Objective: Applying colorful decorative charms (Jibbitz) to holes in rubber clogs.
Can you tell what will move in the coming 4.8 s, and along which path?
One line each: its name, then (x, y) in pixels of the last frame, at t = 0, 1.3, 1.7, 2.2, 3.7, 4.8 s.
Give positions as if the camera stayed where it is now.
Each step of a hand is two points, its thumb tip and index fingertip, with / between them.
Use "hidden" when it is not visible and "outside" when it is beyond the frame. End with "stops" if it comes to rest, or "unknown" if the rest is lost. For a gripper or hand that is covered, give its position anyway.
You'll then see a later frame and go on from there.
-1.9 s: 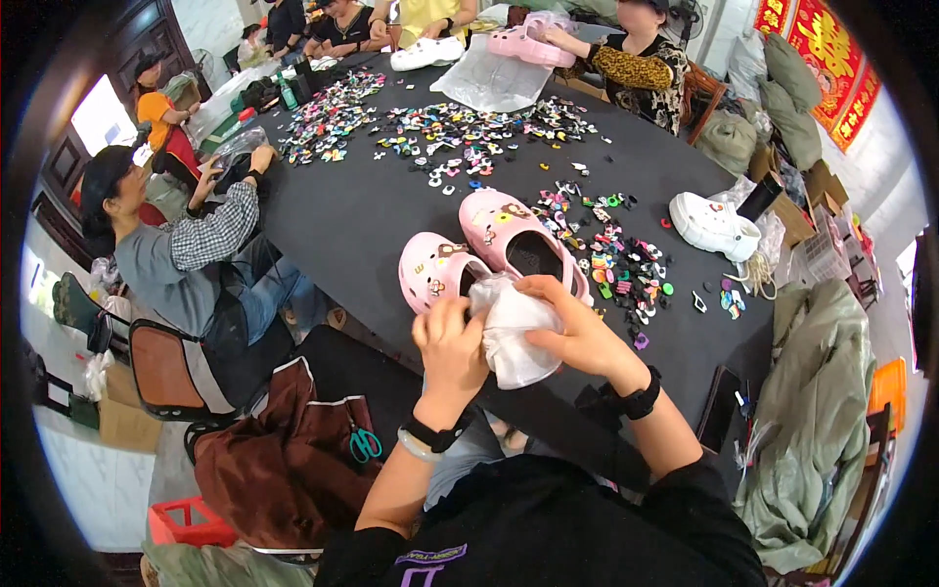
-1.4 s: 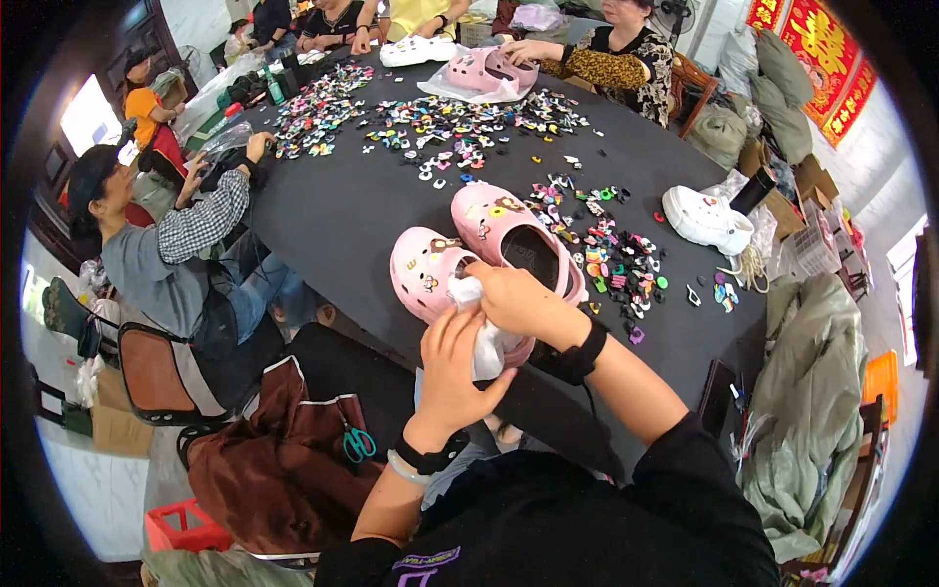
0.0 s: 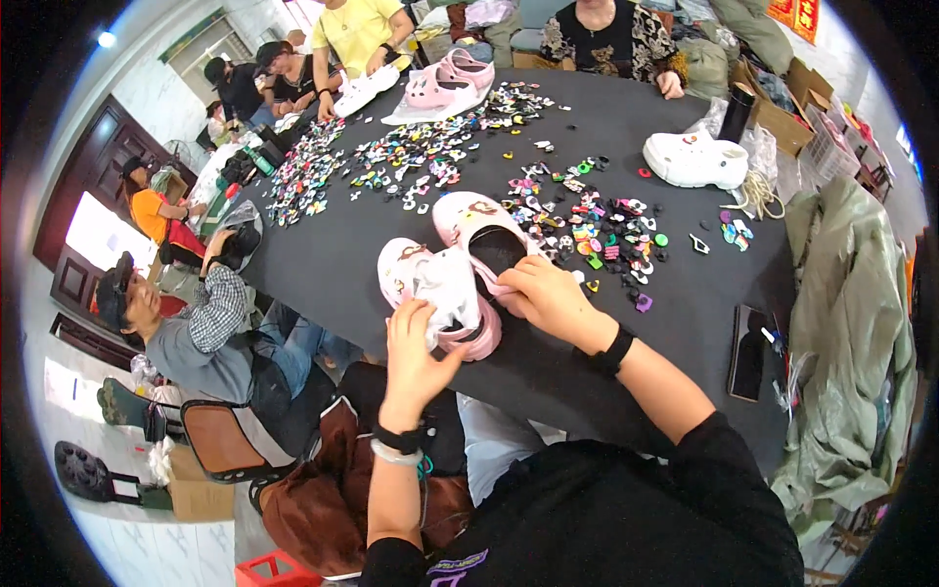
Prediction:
pink clog with bear charm: (487, 242) (498, 275) (500, 281) (501, 284) (507, 295) (507, 295)
crumpled white plastic bag: (448, 295) (416, 318) stops
teal-handled scissors: (425, 465) (425, 465) (420, 456) (402, 471) stops
thin plastic tag string: hidden (515, 304) (515, 304) (515, 304) (513, 265) (476, 455)
left hand: (457, 346)/(433, 308) (426, 466)/(420, 464) (419, 459)/(421, 468) (409, 470)/(417, 465) (406, 462)/(406, 465) (457, 467)/(464, 466)
right hand: (511, 305)/(503, 290) (510, 361)/(492, 348) (512, 370)/(501, 365) (507, 365)/(499, 362) (517, 265)/(525, 257) (493, 450)/(480, 435)

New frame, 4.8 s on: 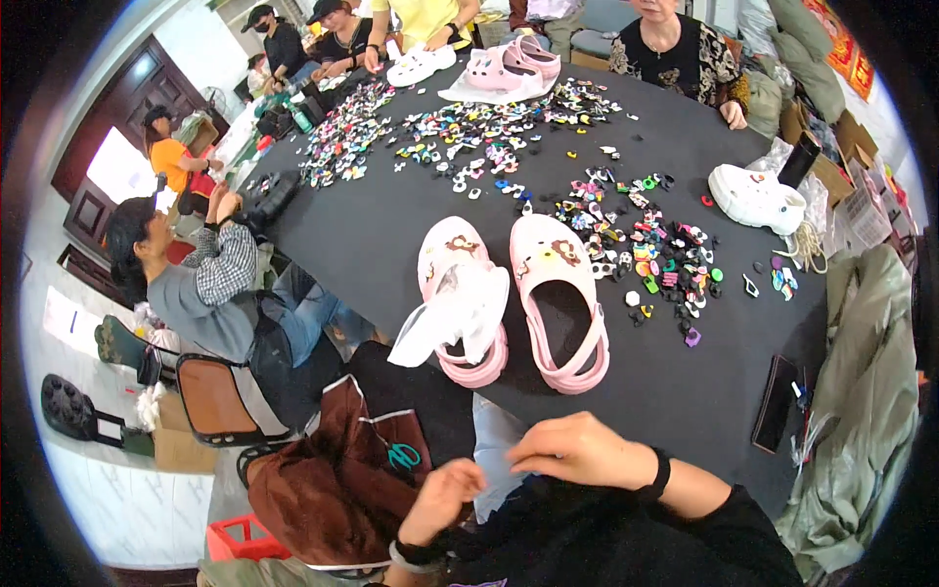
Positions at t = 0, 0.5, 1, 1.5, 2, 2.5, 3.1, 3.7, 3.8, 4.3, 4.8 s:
pink clog with bear charm: (461, 291) (461, 291) (461, 291) (461, 291) (454, 270) (450, 271) (477, 251) (531, 319) stops
pink clog with bear charm: (558, 301) (558, 301) (558, 301) (557, 300) (557, 301) (539, 296) (524, 329) (472, 334) (478, 332) (474, 327) (467, 331)
crumpled white plastic bag: (458, 316) (458, 316) (458, 316) (458, 316) (416, 330) (408, 326) (414, 287) (528, 233) stops
left hand: (472, 475)/(479, 474) (460, 554)/(473, 568) (457, 565)/(447, 576) (439, 542)/(431, 541) (510, 323)/(504, 293) (503, 302)/(456, 290) (473, 312)/(470, 300) (464, 281)/(494, 283) (468, 278)/(499, 273) (467, 297)/(451, 291) (466, 314)/(450, 303)
right hand: (524, 468)/(512, 450) (632, 330)/(621, 324) (637, 287)/(626, 275) (612, 312)/(609, 287) (590, 387)/(594, 292) (571, 371)/(573, 301) (601, 319)/(606, 280) (582, 337)/(585, 300) (587, 341)/(583, 306) (580, 395)/(586, 304) (578, 394)/(582, 301)

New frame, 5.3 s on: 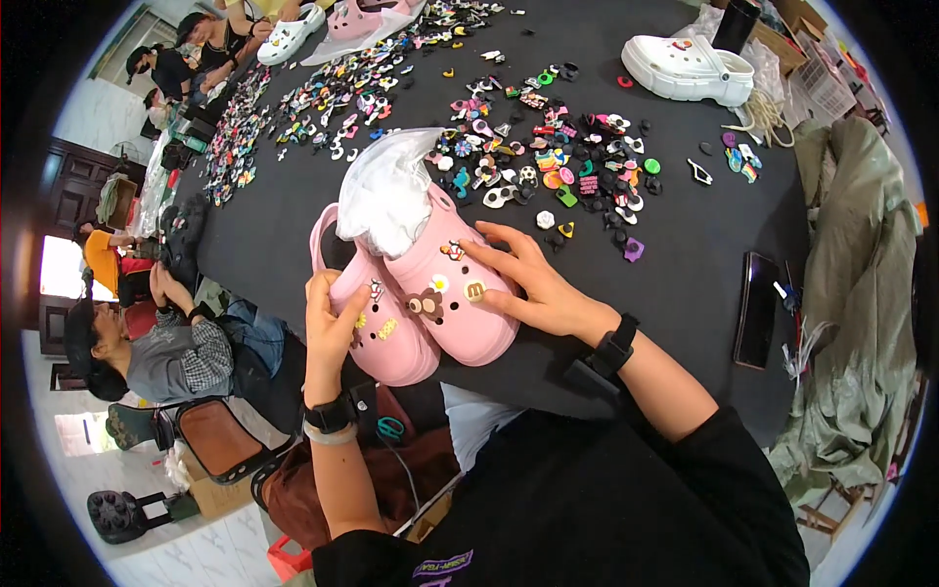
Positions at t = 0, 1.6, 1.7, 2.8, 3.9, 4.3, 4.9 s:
pink clog with bear charm: (379, 308) (378, 310) (377, 310) (349, 292) (358, 309) (366, 306) (369, 296)
left hand: (363, 291)/(351, 286) (363, 299)/(344, 275) (366, 299)/(344, 274) (452, 312)/(410, 289) (459, 346)/(432, 315) (397, 359)/(350, 337) (393, 338)/(356, 318)
right hand: (485, 305)/(467, 247) (490, 291)/(473, 255) (490, 292)/(472, 255) (502, 276)/(488, 245) (508, 272)/(495, 238) stops

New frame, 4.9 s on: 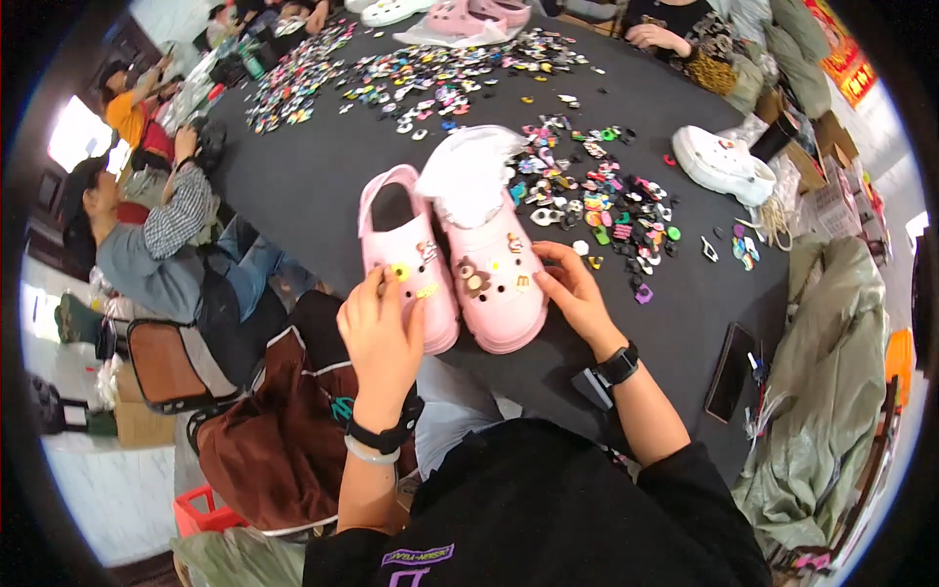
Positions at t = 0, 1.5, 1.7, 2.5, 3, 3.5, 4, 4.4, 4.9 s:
yellow letter M charm: (522, 280) (522, 280) (522, 280) (513, 285) (512, 362) (558, 323) (560, 316) (562, 315) (558, 330)
pale yellow lettering charm: (427, 291) (427, 291) (427, 291) (427, 291) (427, 291) (427, 291) (420, 292) (420, 300) (437, 364)
yellow and green charm: (596, 261) (606, 233) (608, 233) hidden hidden hidden hidden hidden hidden
left hand: (419, 305)/(391, 274) (442, 325)/(409, 291) (445, 325)/(412, 291) (508, 343)/(483, 280) (517, 337)/(491, 279) (402, 297)/(402, 274) (422, 301)/(417, 287) (420, 302)/(412, 292) (434, 377)/(427, 349)
right hand: (537, 276)/(534, 248) (620, 243)/(614, 227) (625, 243)/(618, 226) (517, 296)/(518, 279) (518, 370)/(530, 353) (558, 329)/(556, 312) (559, 322)/(554, 310) (560, 320)/(554, 309) (557, 337)/(554, 327)

